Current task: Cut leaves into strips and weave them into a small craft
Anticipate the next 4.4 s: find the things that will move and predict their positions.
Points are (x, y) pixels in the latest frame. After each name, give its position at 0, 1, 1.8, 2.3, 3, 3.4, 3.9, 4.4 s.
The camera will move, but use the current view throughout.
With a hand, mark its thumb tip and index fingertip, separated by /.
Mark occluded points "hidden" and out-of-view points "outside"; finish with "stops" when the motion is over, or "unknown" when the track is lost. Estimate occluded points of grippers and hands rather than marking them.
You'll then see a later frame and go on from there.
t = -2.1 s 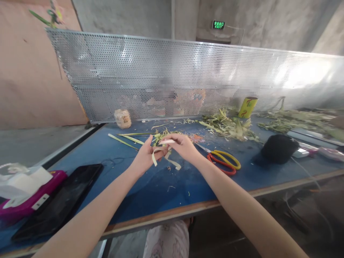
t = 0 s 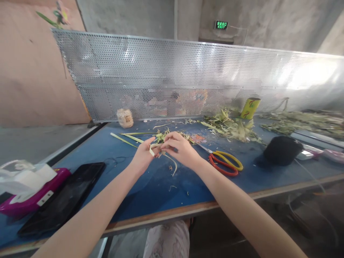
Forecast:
pale green woven leaf strip craft: (160, 147) (163, 143) (165, 141) (165, 139) (166, 143) (166, 144) (166, 143) (166, 146)
left hand: (165, 147)/(157, 136) (164, 144)/(155, 131) (165, 150)/(156, 131) (172, 157)/(160, 134) (166, 143)/(157, 133) (165, 144)/(155, 129) (166, 145)/(154, 127) (166, 147)/(158, 129)
right hand: (166, 148)/(163, 149) (161, 152)/(163, 140) (163, 147)/(163, 141) (166, 143)/(167, 138) (167, 142)/(165, 142) (170, 139)/(168, 141) (170, 142)/(166, 133) (172, 144)/(166, 143)

